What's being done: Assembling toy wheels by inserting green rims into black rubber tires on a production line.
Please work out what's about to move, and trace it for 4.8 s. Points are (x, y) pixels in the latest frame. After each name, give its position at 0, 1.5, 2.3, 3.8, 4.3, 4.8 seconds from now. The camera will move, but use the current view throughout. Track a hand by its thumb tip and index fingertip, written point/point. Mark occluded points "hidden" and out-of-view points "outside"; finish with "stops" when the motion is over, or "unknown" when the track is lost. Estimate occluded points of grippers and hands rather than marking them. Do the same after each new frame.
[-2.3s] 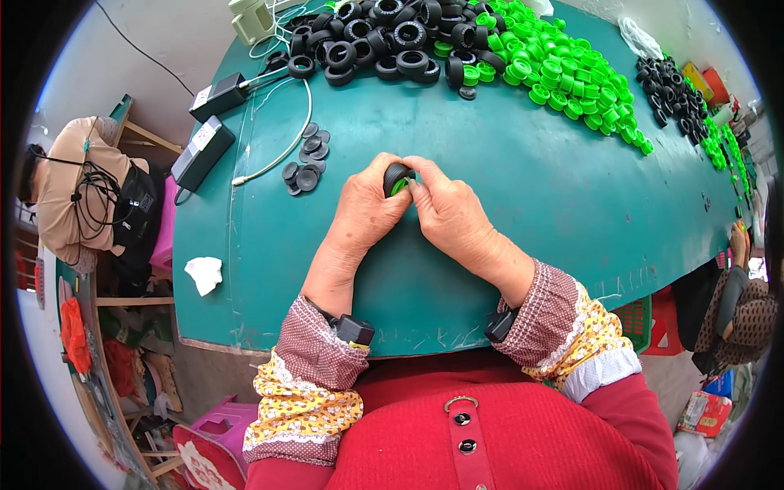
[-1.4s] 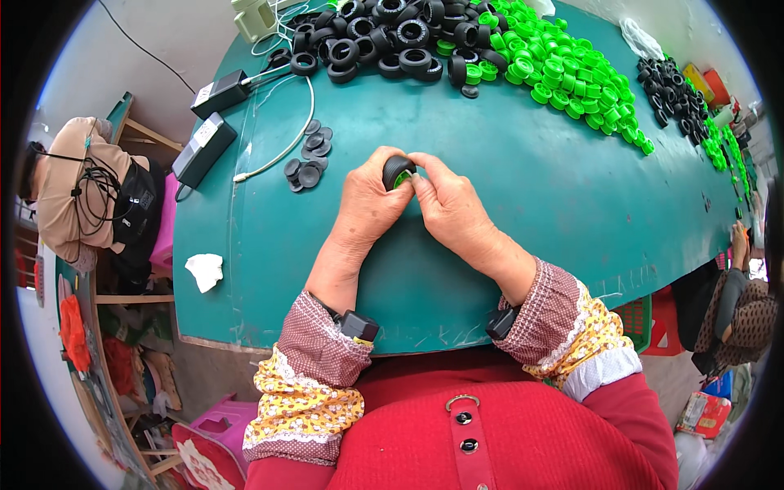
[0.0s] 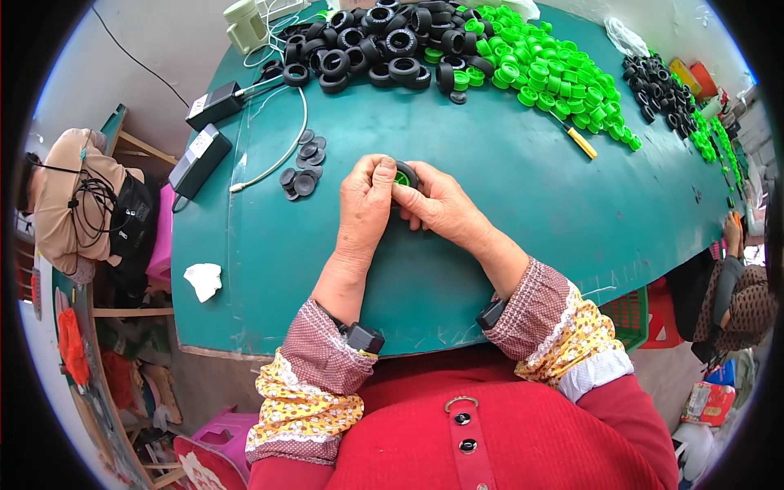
black toy tire with green rim: (404, 178) (413, 182) (398, 161) (394, 176) (379, 212) (320, 272)
left hand: (390, 160)/(396, 167) (404, 175)/(408, 161) (381, 159)/(380, 150) (407, 178)/(402, 158) (345, 195)/(384, 187) (283, 238)/(321, 223)
right hand: (393, 189)/(392, 178) (424, 160)/(408, 174) (425, 159)/(409, 172) (409, 174)/(410, 154) (380, 253)/(371, 187) (336, 315)/(307, 254)

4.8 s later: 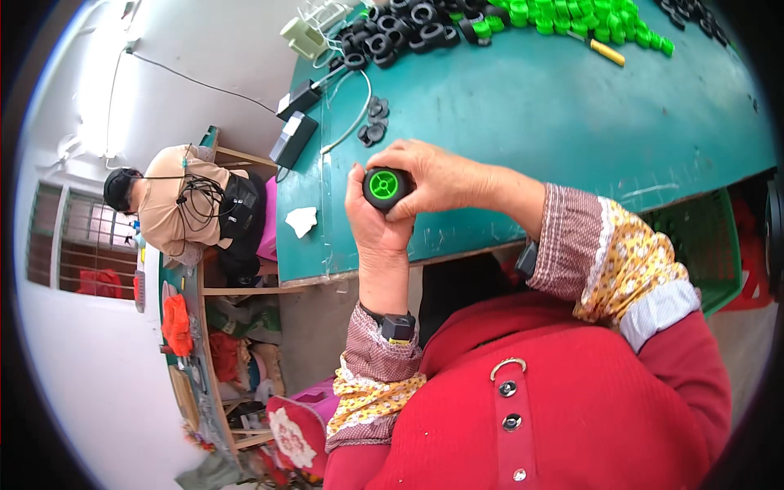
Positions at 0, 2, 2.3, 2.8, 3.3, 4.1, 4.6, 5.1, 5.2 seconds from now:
black toy tire with green rim: (385, 186) (440, 109) (430, 109) (432, 114) (432, 117) (437, 116) (438, 120) (445, 127) (445, 124)
left hand: (354, 166)/(382, 151) (411, 108)/(426, 107) (408, 110)/(419, 107) (414, 111)/(426, 109) (413, 112)/(426, 108) (413, 108)/(432, 111) (435, 116)/(444, 106) (449, 119)/(454, 112) (443, 110)/(454, 110)
right hand: (398, 219)/(372, 172) (430, 133)/(434, 90) (441, 107)/(438, 104) (441, 106)/(438, 109) (437, 112)/(434, 120) (449, 136)/(439, 109) (441, 148)/(431, 98) (444, 149)/(433, 108) (441, 149)/(436, 109)

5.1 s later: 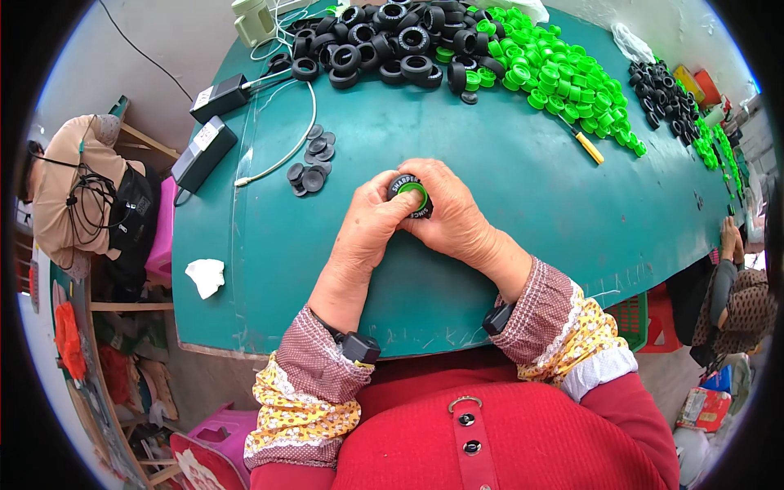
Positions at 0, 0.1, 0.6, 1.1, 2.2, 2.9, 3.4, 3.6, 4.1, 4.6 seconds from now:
black toy tire with green rim: (409, 196) (410, 193) (427, 167) (409, 181) (412, 189) (403, 176) (420, 185) (438, 181) (439, 218) (426, 257)
left hand: (420, 191)/(421, 177) (418, 180)/(422, 175) (381, 168)/(389, 165) (391, 167)/(402, 172) (406, 176)/(407, 167) (386, 160)/(390, 159) (423, 189)/(426, 179) (443, 184)/(440, 170) (442, 224)/(442, 209) (449, 263)/(446, 220)
right hand: (399, 220)/(403, 171) (396, 221)/(403, 170) (449, 143)/(409, 171) (419, 166)/(406, 181) (418, 171)/(409, 169) (421, 162)/(409, 165) (430, 161)/(417, 167) (449, 149)/(432, 161) (464, 187)/(441, 198) (432, 223)/(405, 241)

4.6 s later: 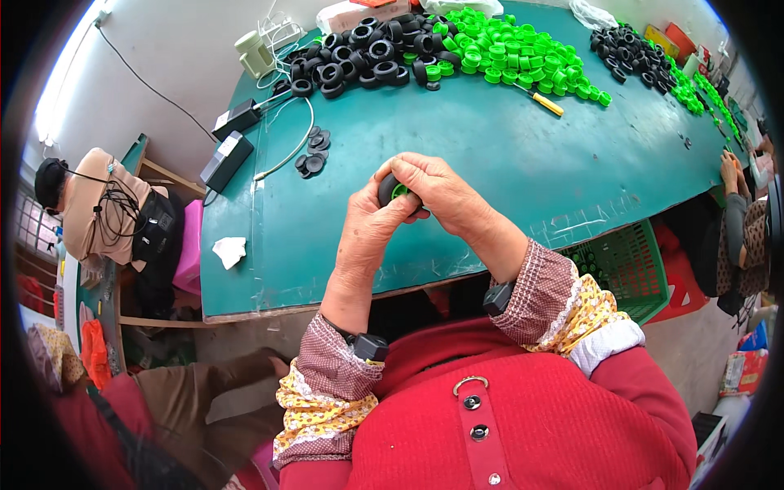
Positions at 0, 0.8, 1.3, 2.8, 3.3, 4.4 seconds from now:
black toy tire with green rim: (397, 192) (414, 142) (418, 147) (412, 157) (426, 147) (453, 139)
left hand: (416, 193)/(412, 166) (388, 126)/(405, 133) (413, 131)/(424, 136) (393, 129)/(410, 137) (409, 129)/(426, 138) (401, 132)/(414, 139)
right hand: (393, 159)/(379, 182) (417, 159)/(412, 127) (415, 169)/(411, 130) (406, 181)/(404, 134) (413, 165)/(419, 126) (439, 153)/(452, 128)

